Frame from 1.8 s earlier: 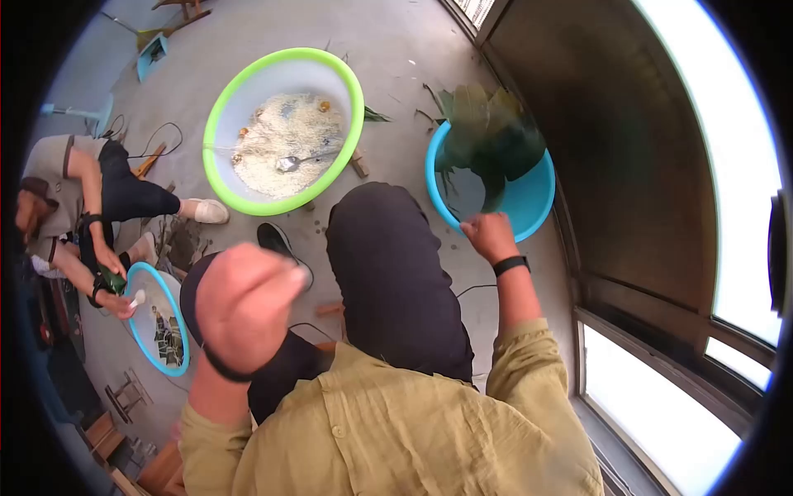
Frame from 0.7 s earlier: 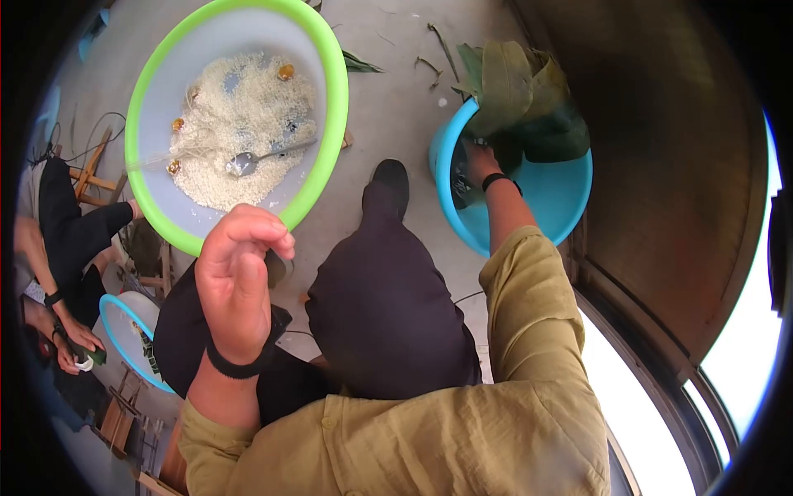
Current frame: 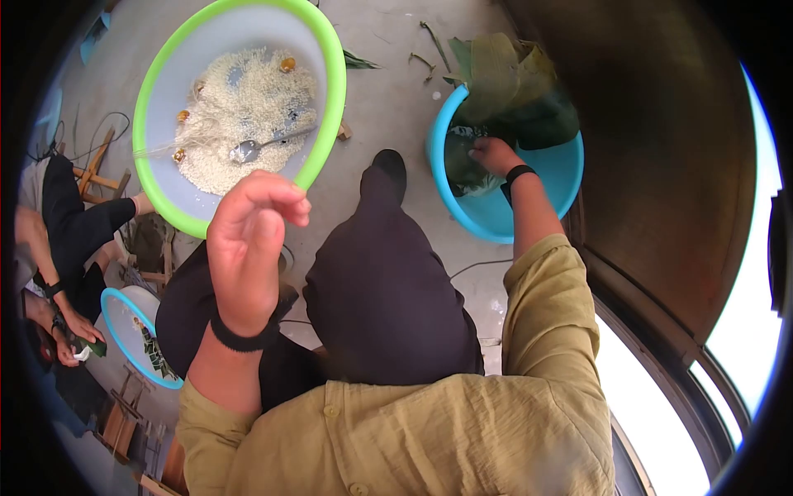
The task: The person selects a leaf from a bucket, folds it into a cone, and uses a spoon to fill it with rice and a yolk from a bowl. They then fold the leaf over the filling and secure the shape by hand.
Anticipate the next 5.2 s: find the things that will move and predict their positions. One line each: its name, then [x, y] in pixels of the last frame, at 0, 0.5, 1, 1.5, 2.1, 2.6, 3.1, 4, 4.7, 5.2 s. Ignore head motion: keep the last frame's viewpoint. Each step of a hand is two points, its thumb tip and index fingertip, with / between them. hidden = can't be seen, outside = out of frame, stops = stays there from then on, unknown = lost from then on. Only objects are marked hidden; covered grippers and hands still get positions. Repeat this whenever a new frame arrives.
olive yellow-green bamboo leaf: [463, 161] [525, 166] [591, 206] [558, 205] [529, 226] [534, 222] [515, 207] [502, 198] [523, 159] [539, 161]
left hand: [266, 214]/[297, 199] [470, 415]/[490, 356] [558, 256]/[527, 189] [538, 215]/[536, 205] [522, 208]/[518, 190] [529, 248]/[549, 219] [504, 180]/[508, 174] [502, 188]/[495, 184] [521, 174]/[508, 169] [533, 167]/[525, 162]
right hand: [471, 153]/[474, 151] [554, 163]/[551, 168] [628, 204]/[621, 202] [604, 184]/[591, 173] [569, 231]/[560, 206] [567, 213]/[552, 203] [496, 239]/[504, 222] [497, 240]/[495, 233] [456, 172]/[458, 160] [466, 173]/[468, 164]

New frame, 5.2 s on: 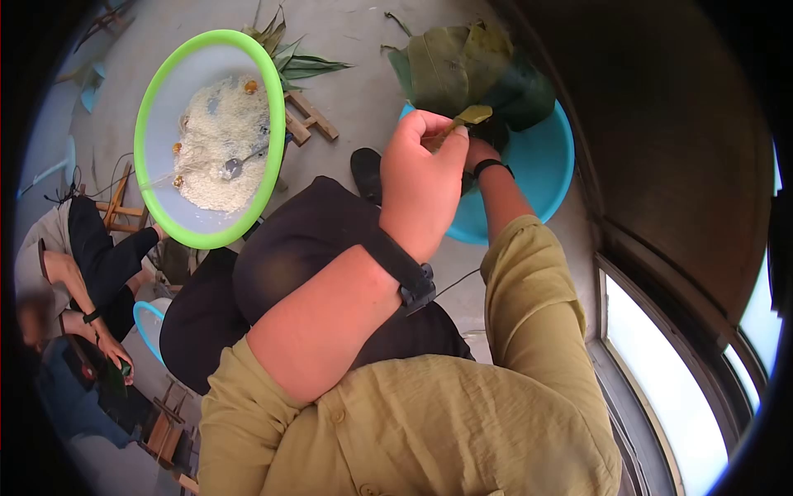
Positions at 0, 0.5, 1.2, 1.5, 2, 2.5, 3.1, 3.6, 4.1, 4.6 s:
olive yellow-green bamboo leaf: [468, 119] [476, 157] [473, 164] [485, 151] [520, 176] [514, 165] [517, 177] [499, 180] [488, 164] [493, 167]
dark green bamboo leaf: hidden [504, 167] [519, 191] [519, 185] [524, 202] [517, 203] [549, 205] [577, 201] [573, 189] [568, 198]
left hand: [460, 127]/[454, 125] [459, 145]/[451, 141] [455, 152]/[442, 147] [488, 164]/[476, 157] [528, 198]/[513, 160] [515, 183]/[529, 173] [500, 172]/[517, 163] [469, 154]/[485, 146] [473, 157]/[490, 150] [487, 161]/[500, 153]
right hand: [456, 154]/[458, 146] [524, 172]/[524, 162] [537, 194]/[541, 182] [535, 187]/[533, 171] [563, 198]/[535, 172] [537, 197]/[558, 162] [562, 193]/[569, 183] [607, 196]/[601, 198] [624, 199]/[618, 188] [616, 200]/[605, 189]

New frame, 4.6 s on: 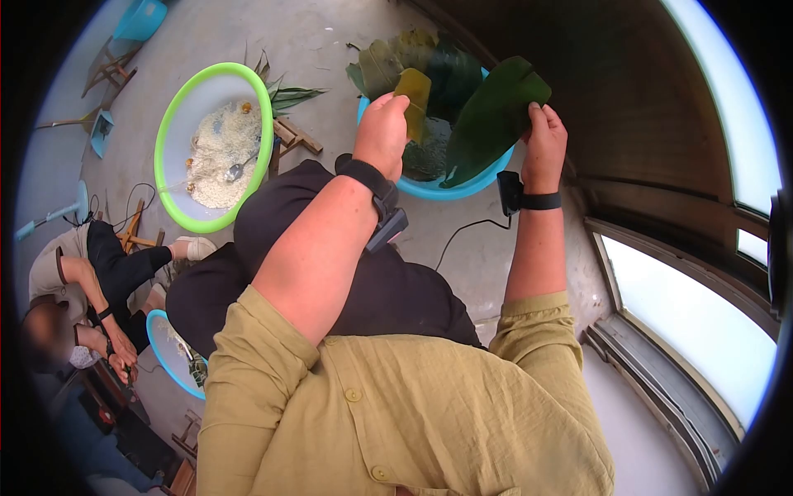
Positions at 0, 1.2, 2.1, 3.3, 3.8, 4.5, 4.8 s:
olive yellow-green bamboo leaf: [413, 102] [431, 84] [437, 80] [416, 68] [417, 61] [442, 63] [483, 69]
dark green bamboo leaf: [492, 118] [442, 125] [444, 120] [414, 107] [415, 99] [431, 98] [476, 101]
left hand: [403, 96]/[417, 94] [406, 86]/[429, 93] [425, 93]/[432, 90] [352, 77]/[356, 69] [342, 82]/[341, 72] [342, 88]/[349, 83] [401, 83]/[366, 66]
right hand: [533, 105]/[521, 101] [445, 113]/[453, 100] [444, 114]/[460, 73] [482, 131]/[481, 128] [544, 137]/[541, 133] [486, 93]/[487, 83] [514, 85]/[515, 73]

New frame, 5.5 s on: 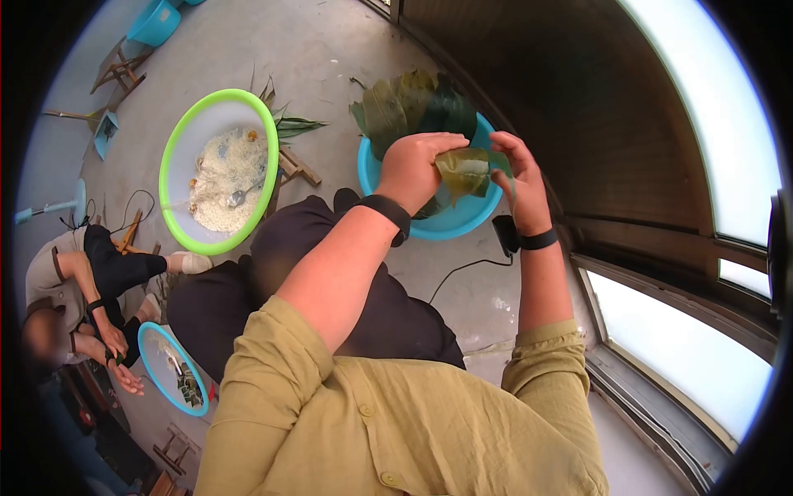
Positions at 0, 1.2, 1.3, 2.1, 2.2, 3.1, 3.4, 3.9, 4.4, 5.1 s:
olive yellow-green bamboo leaf: [462, 171] [476, 181] [475, 179] [480, 171] [478, 166] [447, 165] [465, 155] [470, 155] [472, 171] [469, 161]
dark green bamboo leaf: [496, 164] [502, 168] [503, 164] [503, 152] [501, 151] [463, 165] [491, 156] stops
left hand: [450, 160]/[464, 142] [443, 177]/[469, 157] [446, 176]/[468, 154] [463, 169]/[469, 160] [458, 167]/[466, 161] [441, 148]/[453, 136] [444, 147]/[453, 142] [447, 146]/[457, 139] [453, 150]/[458, 144] [450, 158]/[456, 149]
right hand: [498, 168]/[487, 140] [495, 169]/[491, 163] [495, 166]/[492, 161] [497, 158]/[496, 150] [495, 160]/[495, 151] [469, 185]/[465, 178] [497, 165]/[500, 159] [494, 174]/[480, 156] [482, 155]/[472, 153] [479, 159]/[477, 154]

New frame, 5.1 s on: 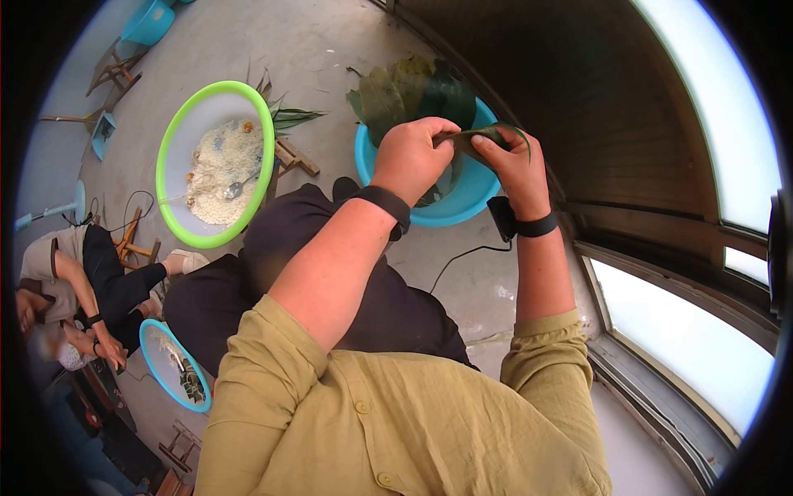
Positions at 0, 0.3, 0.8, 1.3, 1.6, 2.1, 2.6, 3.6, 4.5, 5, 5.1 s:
olive yellow-green bamboo leaf: [466, 143] [458, 134] [470, 135] [470, 130] [460, 129] [455, 144] [448, 143] [440, 149] [445, 127] [446, 202] [446, 202]
dark green bamboo leaf: [492, 134] [483, 144] [500, 138] [497, 136] [484, 141] [460, 156] [463, 143] [458, 152] [459, 174] stops
left hand: [446, 139]/[453, 131] [435, 130]/[443, 123] [444, 134]/[450, 128] [442, 126]/[453, 117] [440, 127]/[451, 114] [441, 119]/[450, 108] [433, 119]/[438, 103] [425, 96]/[457, 103] [459, 151]/[452, 113] [445, 146]/[440, 100] [442, 145]/[441, 99]
right hand: [476, 139]/[474, 135] [466, 152]/[464, 135] [480, 149]/[477, 139] [477, 147]/[474, 135] [467, 151]/[464, 136] [465, 152]/[454, 135] [487, 167]/[498, 142] [465, 115]/[465, 111] [474, 116]/[460, 90] stops

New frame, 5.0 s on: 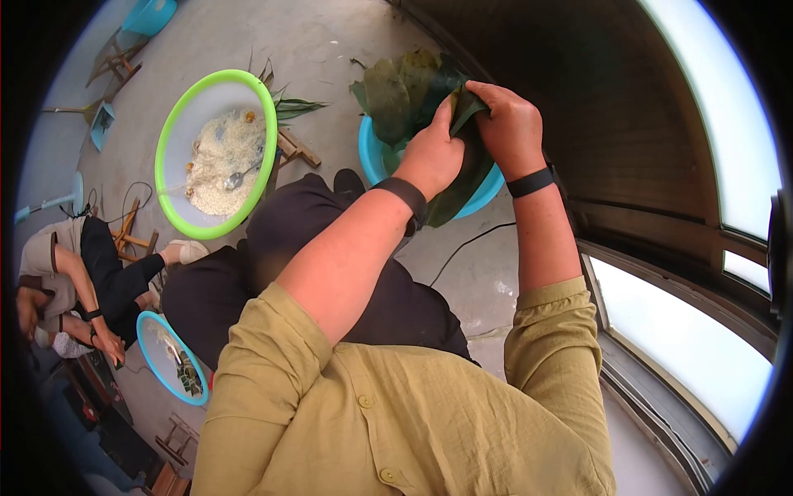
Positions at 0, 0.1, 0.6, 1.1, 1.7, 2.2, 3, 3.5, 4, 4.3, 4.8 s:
olive yellow-green bamboo leaf: [452, 196] [452, 196] [448, 202] [437, 210] [436, 215] [433, 216] [430, 219] [433, 225] [430, 230] stops
dark green bamboo leaf: [471, 167] [471, 168] [469, 171] [463, 174] [467, 177] [464, 178] [467, 180] [471, 186] [470, 194] [469, 199] [465, 198]
left hand: [452, 140]/[448, 94] [449, 139]/[449, 93] [443, 145]/[454, 96] [446, 146]/[452, 96] [451, 148]/[457, 102] [456, 146]/[457, 101] [450, 154]/[462, 105] [454, 160]/[467, 112] [456, 163]/[471, 115] [456, 166]/[470, 117] [455, 154]/[470, 109]
right hand: [486, 107]/[470, 83] [486, 107]/[469, 81] [485, 112]/[467, 92] [486, 124]/[473, 109] [490, 129]/[485, 117] [492, 135]/[482, 127] [496, 124]/[495, 115] [491, 144]/[478, 137] [488, 142]/[478, 136] [484, 144]/[474, 136] [476, 138]/[466, 123]

